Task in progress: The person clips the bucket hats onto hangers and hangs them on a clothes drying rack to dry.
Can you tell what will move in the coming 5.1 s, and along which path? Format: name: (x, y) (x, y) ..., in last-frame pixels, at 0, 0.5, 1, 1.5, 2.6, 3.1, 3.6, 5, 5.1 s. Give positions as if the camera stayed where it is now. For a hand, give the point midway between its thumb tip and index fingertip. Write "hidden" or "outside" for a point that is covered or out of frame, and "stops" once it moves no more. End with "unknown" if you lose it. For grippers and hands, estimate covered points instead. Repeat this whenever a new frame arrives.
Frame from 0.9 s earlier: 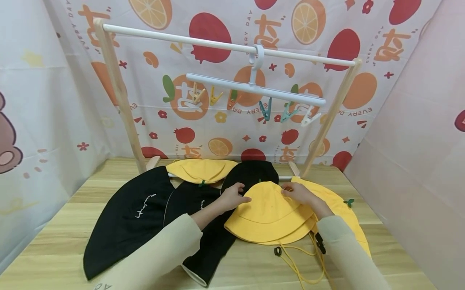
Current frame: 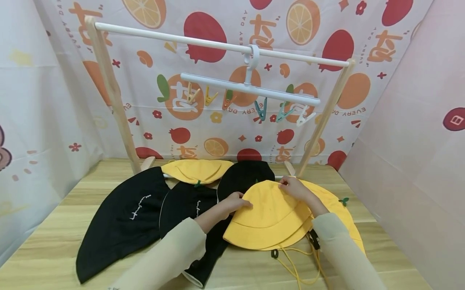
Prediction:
yellow bucket hat with green sprout: (267, 214) (268, 207) (270, 195) (271, 187) (276, 169) (281, 165) (287, 157) (291, 150) (291, 150)
pale blue hanger with colorful clips: (249, 89) (249, 89) (249, 89) (249, 89) (249, 88) (249, 88) (246, 88) (240, 88) (239, 88)
left hand: (239, 205) (243, 199) (249, 183) (252, 175) (260, 154) (264, 149) (269, 143) (270, 136) (271, 135)
right hand: (268, 187) (271, 177) (276, 167) (275, 157) (294, 119) (297, 115) (293, 115) (289, 112) (288, 112)

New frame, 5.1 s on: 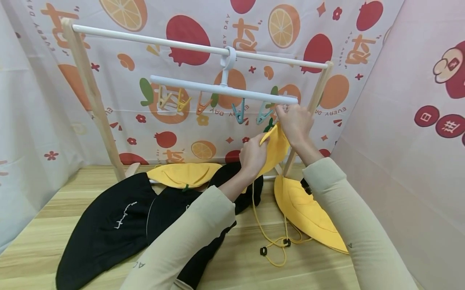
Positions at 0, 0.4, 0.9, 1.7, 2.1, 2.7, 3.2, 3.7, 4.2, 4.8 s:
yellow bucket hat with green sprout: (275, 149) (269, 157) (257, 175) (247, 179) (242, 171) stops
black bucket hat with white lettering: (174, 213) (174, 213) (174, 213) (174, 213) (174, 213) (187, 236) (191, 236) (190, 237) (187, 234) (187, 225)
pale blue hanger with colorful clips: (224, 90) (219, 89) (213, 88) (209, 84) stops
left hand: (257, 136) (259, 143) (256, 154) (235, 156) (209, 169) (188, 193) (192, 197) (193, 199) (190, 191) (186, 177)
right hand: (273, 113) (268, 120) (258, 129) (241, 146) (215, 172) (202, 233) (211, 226) (207, 228) (208, 220) (204, 207)

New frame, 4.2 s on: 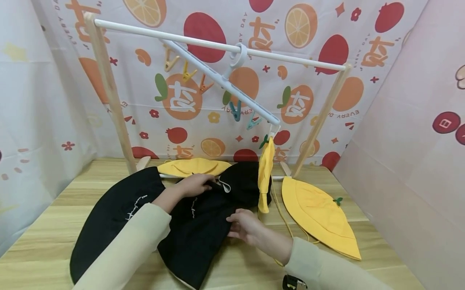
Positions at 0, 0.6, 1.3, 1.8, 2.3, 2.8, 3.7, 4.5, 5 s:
black bucket hat with white lettering: (199, 230) (200, 221) (218, 208) (217, 192) (195, 177) (202, 170) (234, 165) (242, 166) (244, 166)
left hand: (200, 188) (197, 174) (199, 170) (190, 156) (172, 144) (182, 149) (213, 143) (224, 145) (228, 146)
right hand: (217, 217) (215, 203) (214, 176) (217, 167) (210, 162) (222, 144) (239, 125) (241, 117) (244, 115)

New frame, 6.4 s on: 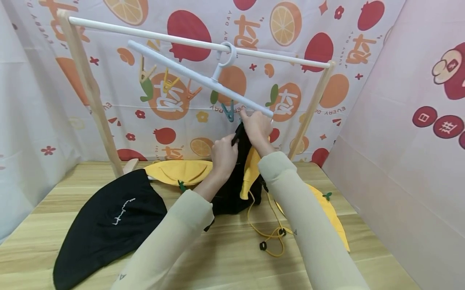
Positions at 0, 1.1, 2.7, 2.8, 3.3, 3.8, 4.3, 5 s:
black bucket hat with white lettering: (238, 165) (227, 161) stops
yellow bucket hat with green sprout: (325, 211) (325, 211) (304, 204) (305, 200) (306, 197) (299, 199) (263, 209) (180, 204)
left hand: (227, 138) (226, 151) (272, 194) (270, 188) (265, 177) (269, 188) (236, 200) (161, 188)
right hand: (233, 118) (257, 136) (316, 194) unknown

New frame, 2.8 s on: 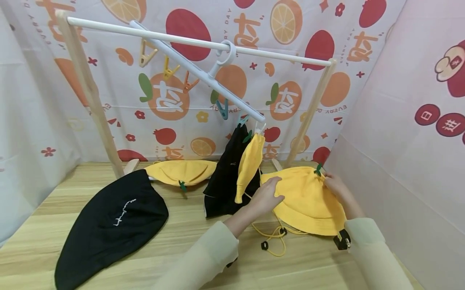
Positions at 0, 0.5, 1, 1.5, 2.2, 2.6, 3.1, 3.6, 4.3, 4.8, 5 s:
yellow bucket hat with green sprout: (307, 200) (308, 198) (302, 200) (264, 210) (181, 206) (145, 194) (121, 172) (124, 163) (199, 147) (206, 151) (206, 151)
left hand: (272, 187) (267, 176) (270, 188) (237, 200) (162, 189) (133, 176) (104, 155) (101, 146) (175, 135) (188, 144) (189, 146)

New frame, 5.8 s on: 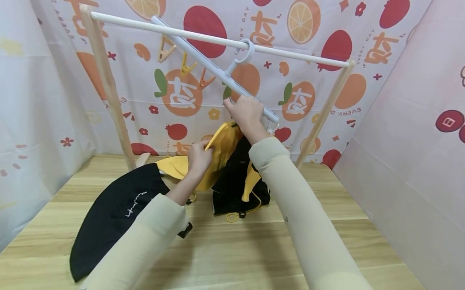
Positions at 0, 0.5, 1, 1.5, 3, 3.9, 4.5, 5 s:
yellow bucket hat with green sprout: (222, 151) (228, 148) (234, 152) (244, 151) (279, 154) stops
black bucket hat with smiley face: (236, 201) (236, 201) (236, 201) (236, 201) (236, 201) (249, 188) (252, 189) (240, 180)
pale blue hanger with colorful clips: (225, 77) (225, 78) (227, 80) (238, 82) (278, 83) (282, 87) stops
left hand: (201, 144) (210, 141) (225, 147) (228, 149) (214, 205) unknown
right hand: (223, 107) (226, 104) (227, 111) (242, 116) (281, 122) (231, 188) (237, 180) (244, 180)

